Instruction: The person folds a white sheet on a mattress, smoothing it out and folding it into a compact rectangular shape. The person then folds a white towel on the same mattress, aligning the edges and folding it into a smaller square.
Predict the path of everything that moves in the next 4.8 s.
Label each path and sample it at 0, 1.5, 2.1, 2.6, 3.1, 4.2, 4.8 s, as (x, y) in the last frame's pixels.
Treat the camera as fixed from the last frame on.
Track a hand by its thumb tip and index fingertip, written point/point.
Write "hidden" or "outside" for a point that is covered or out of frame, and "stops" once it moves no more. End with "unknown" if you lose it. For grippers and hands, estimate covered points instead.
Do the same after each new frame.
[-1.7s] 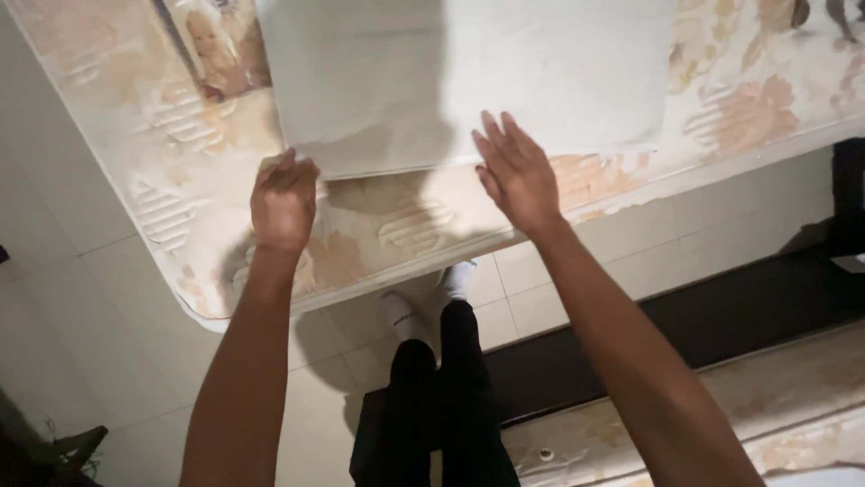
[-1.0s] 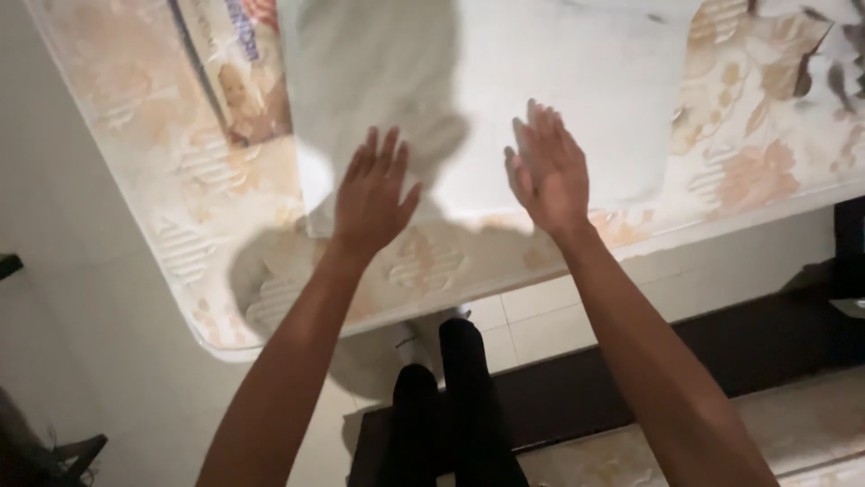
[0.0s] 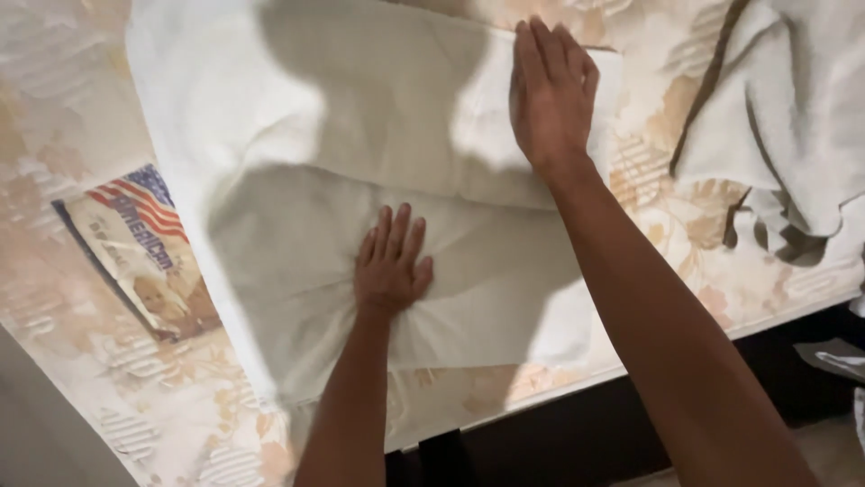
white towel: (378, 183) (378, 183) (378, 183) (407, 220) (399, 225) (394, 217) (408, 219)
left hand: (425, 258)/(420, 219) (427, 253)/(422, 210) (387, 371)/(391, 325) (338, 384)/(353, 365) (419, 374)/(422, 345) (280, 384)/(301, 347) (290, 399)/(300, 367)
right hand: (521, 65)/(525, 31) (503, 237)/(513, 196) (518, 354)/(512, 324) (528, 361)/(527, 342) (546, 365)/(536, 347) (572, 344)/(567, 324) (504, 354)/(506, 333)

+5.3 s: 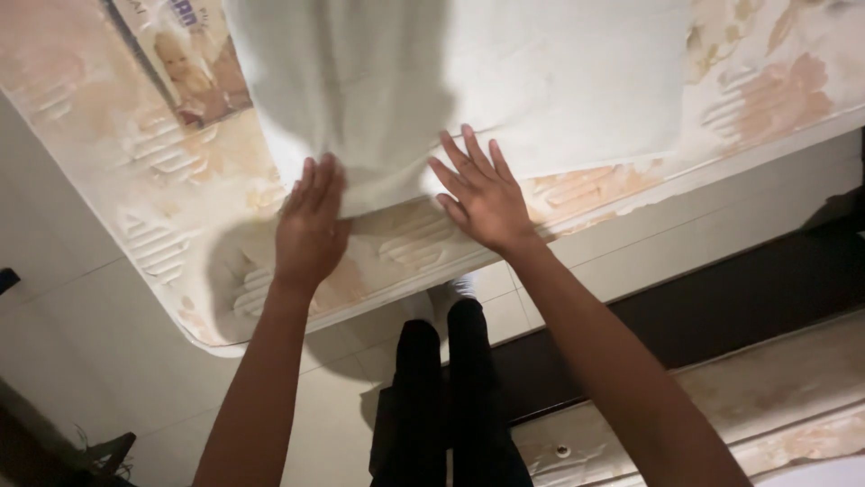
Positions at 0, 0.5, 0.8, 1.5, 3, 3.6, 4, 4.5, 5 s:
white towel: (466, 78) (491, 69) (501, 64) (502, 81) (432, 129) (392, 65) (397, 49) stops
left hand: (342, 220)/(340, 169) (329, 208)/(332, 177) (343, 242)/(345, 212) (268, 218)/(281, 185) (270, 159)/(267, 111) (252, 164)/(255, 108) (246, 57)/(267, 19) (244, 31)/(278, 11) outside
right hand: (441, 197)/(432, 157) (415, 216)/(406, 172) (416, 221)/(389, 179) (283, 256)/(303, 208) (297, 217)/(311, 186) (296, 213)/(309, 183) (291, 212)/(311, 184) (258, 114)/(290, 96) (274, 112)/(279, 85)

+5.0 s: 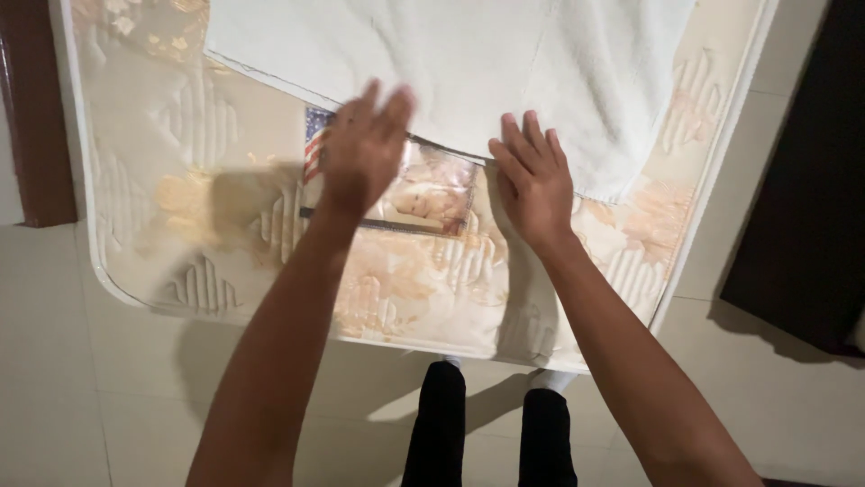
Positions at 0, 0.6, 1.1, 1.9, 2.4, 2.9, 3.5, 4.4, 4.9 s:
white towel: (459, 68) (462, 66) (475, 69) (469, 80) (469, 123) (460, 146) (460, 156) stops
left hand: (403, 117)/(408, 92) (292, 93)/(288, 48) (235, 91)/(228, 39) (234, 90)/(230, 42) (260, 200)/(254, 176) (333, 228)/(337, 200) (509, 249)/(524, 211) (313, 257)/(317, 223) (332, 289)/(333, 274)
right hand: (503, 168)/(493, 144) (514, 164)/(521, 107) (518, 168)/(524, 111) (601, 191)/(601, 141) (670, 242)/(651, 219) (594, 278)/(602, 250) (549, 264)/(569, 215) (595, 280)/(595, 242) (609, 302)/(607, 283)

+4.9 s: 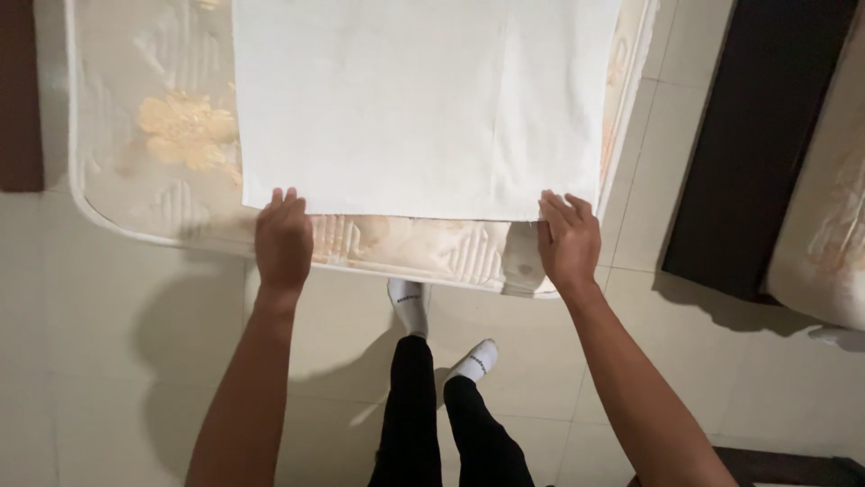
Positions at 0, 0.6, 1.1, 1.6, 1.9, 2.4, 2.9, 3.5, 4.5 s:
white towel: (422, 101) (429, 27) outside outside outside outside outside outside outside
left hand: (300, 212)/(301, 197) (278, 93)/(277, 80) outside outside outside outside outside outside (251, 8)/outside
right hand: (544, 220)/(541, 201) (569, 119)/(575, 100) (561, 8)/outside outside outside outside outside (350, 43)/outside (417, 27)/(403, 6)

